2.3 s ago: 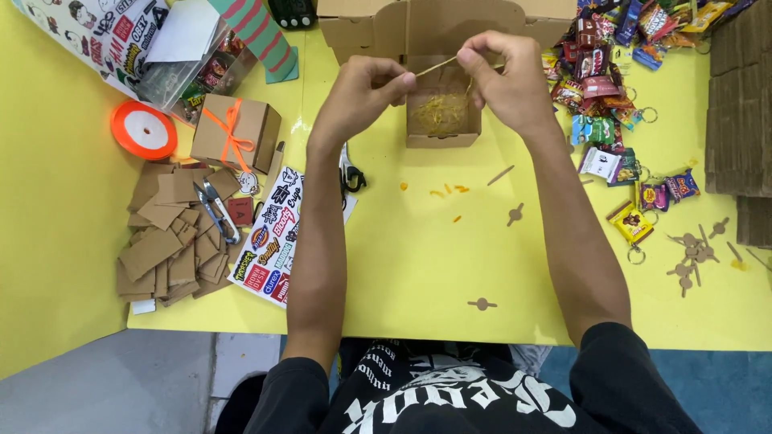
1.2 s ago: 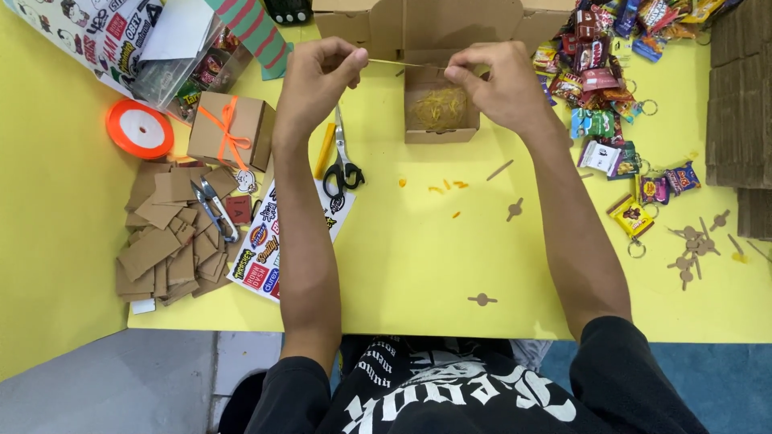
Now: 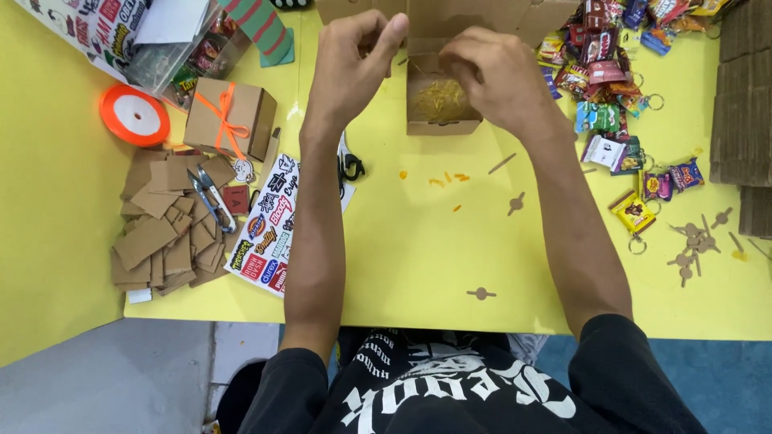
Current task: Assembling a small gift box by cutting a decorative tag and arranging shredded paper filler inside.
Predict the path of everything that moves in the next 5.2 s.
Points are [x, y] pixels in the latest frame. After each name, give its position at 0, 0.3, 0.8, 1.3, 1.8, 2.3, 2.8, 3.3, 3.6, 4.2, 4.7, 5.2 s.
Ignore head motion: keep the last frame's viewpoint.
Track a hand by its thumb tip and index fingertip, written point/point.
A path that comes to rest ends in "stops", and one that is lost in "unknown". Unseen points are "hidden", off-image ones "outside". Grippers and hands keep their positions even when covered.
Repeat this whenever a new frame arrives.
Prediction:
thin yellow paper strip: [432, 75] [423, 76] [417, 83] [444, 44] hidden hidden hidden hidden hidden hidden hidden hidden
folded yellow paper strip: [448, 176] [448, 176] [448, 176] [448, 176] [448, 176] [449, 125] [452, 57] [471, 27] [462, 39] [455, 47] [465, 36] [465, 32]
left hand: [407, 18]/[386, 61] [417, 47]/[423, 50] [401, 80]/[400, 77] [451, 57]/[455, 57] [430, 81]/[439, 60] [429, 69]/[435, 60] [427, 32]/[436, 26] [464, 44]/[465, 40] [459, 47]/[461, 47] [449, 39]/[460, 26] [461, 44]/[475, 40] [462, 43]/[472, 49]
right hand: [452, 60]/[441, 61] [438, 99]/[438, 105] [434, 92]/[433, 78] [469, 50]/[461, 50] [443, 166]/[438, 164] [449, 170]/[447, 167] [453, 52]/[456, 65] [469, 29]/[459, 47] [464, 30]/[462, 47] [465, 27]/[460, 42] [474, 17]/[468, 35] [471, 18]/[461, 29]

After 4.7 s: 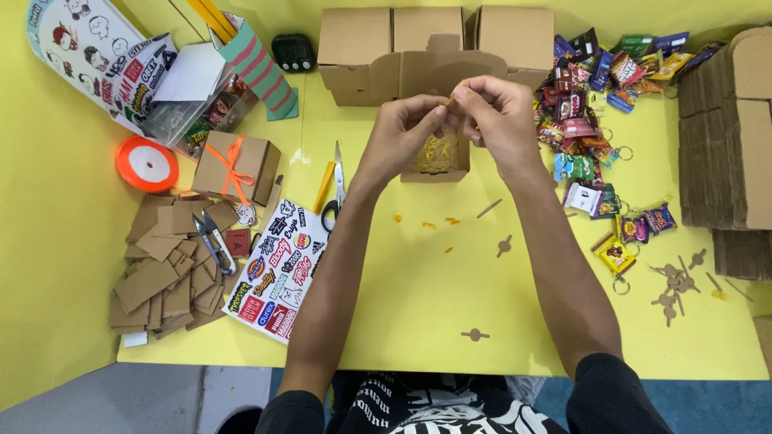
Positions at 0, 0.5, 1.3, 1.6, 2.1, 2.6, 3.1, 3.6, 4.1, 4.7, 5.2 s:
folded yellow paper strip: [450, 104] [449, 100] [453, 106] [442, 115] [431, 115] [413, 134] [421, 125] [419, 129] [423, 120] [430, 118] [434, 121]
left hand: [447, 110]/[458, 106] [448, 108]/[457, 112] [433, 123]/[439, 130] [421, 130]/[428, 137] [415, 127]/[421, 138] [402, 136]/[407, 144] [406, 133]/[414, 140] [415, 132]/[423, 141] [413, 119]/[423, 127] [426, 123]/[417, 136] [428, 146]/[423, 162]
right hand: [457, 88]/[452, 102] [454, 88]/[447, 97] [475, 86]/[470, 92] [460, 95]/[462, 85] [443, 105]/[439, 109] [437, 116]/[432, 89] [434, 122]/[432, 124] [424, 139]/[419, 128] [432, 124]/[429, 121] [434, 111]/[437, 116] [443, 101]/[445, 109]

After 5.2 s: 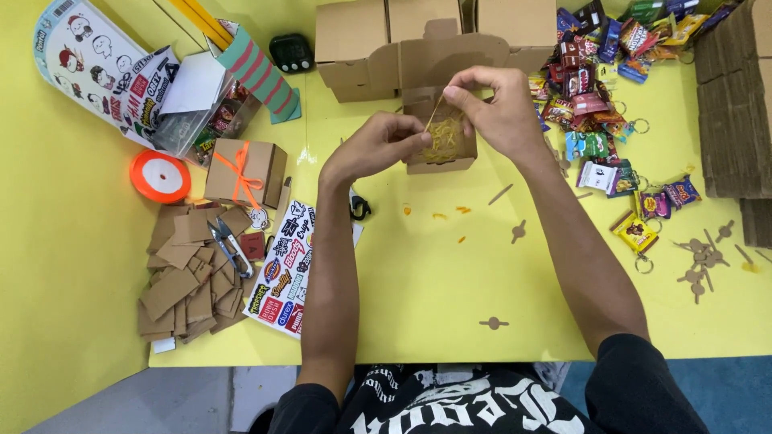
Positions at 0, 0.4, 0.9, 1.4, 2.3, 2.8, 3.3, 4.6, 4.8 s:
folded yellow paper strip: [434, 111] [425, 122] [427, 117] [423, 112] [415, 90] [433, 95] [426, 100] [421, 119] [415, 122]
left hand: [430, 136]/[426, 154] [420, 118]/[404, 148] [417, 124]/[413, 144] [398, 111]/[404, 126] [405, 127]/[415, 135] [435, 100]/[444, 97] [413, 114]/[422, 102] [412, 118]/[420, 94] [411, 125]/[422, 100]
right hand: [442, 89]/[445, 97] [448, 92]/[440, 84] [438, 107]/[430, 111] [449, 98]/[444, 106] [429, 95]/[427, 94] [433, 94]/[430, 97] [447, 93]/[440, 81] [422, 111]/[417, 93] [419, 118]/[412, 109]

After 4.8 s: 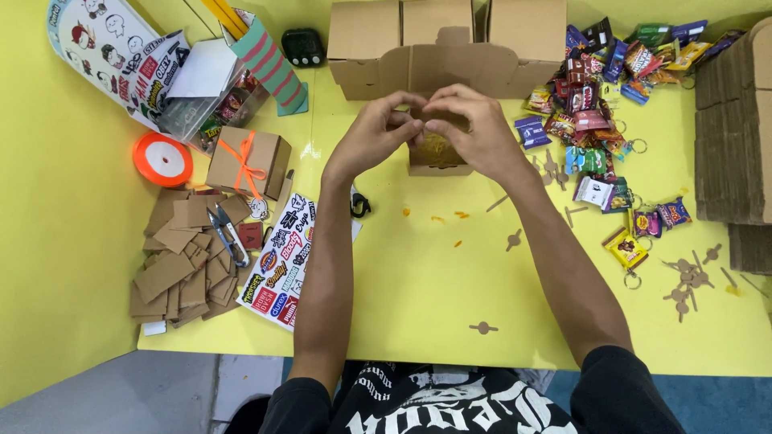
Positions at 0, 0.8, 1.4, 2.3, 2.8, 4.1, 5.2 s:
folded yellow paper strip: [423, 124] [429, 114] [419, 124] [424, 117] [430, 109] [432, 93] [427, 119]
left hand: [419, 127]/[432, 103] [418, 122]/[429, 86] [408, 144]/[429, 79] [422, 130]/[435, 98] [431, 118]/[437, 104] [412, 105]/[418, 115] [422, 122]/[427, 133]
right hand: [428, 121]/[422, 112] [438, 108]/[433, 104] [432, 117]/[426, 115] [429, 116]/[422, 115] [437, 103]/[429, 109] [463, 87]/[456, 97] [427, 116]/[423, 118]

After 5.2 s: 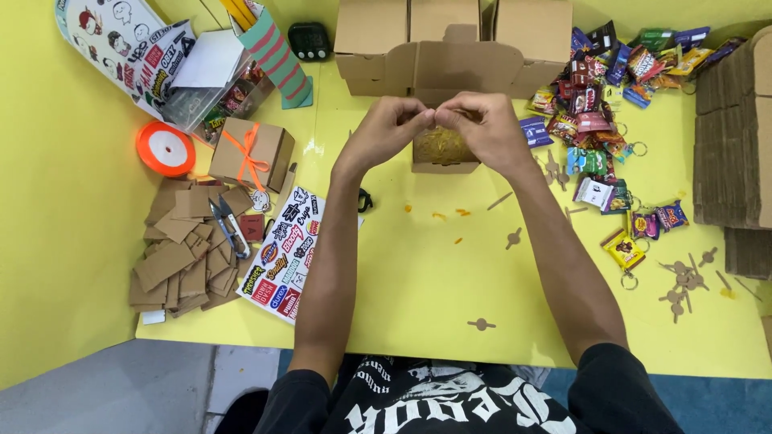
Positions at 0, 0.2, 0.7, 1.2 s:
right hand: [434, 111]/[431, 113] [457, 96]/[450, 99] [431, 118]/[428, 122] [454, 97]/[451, 104]

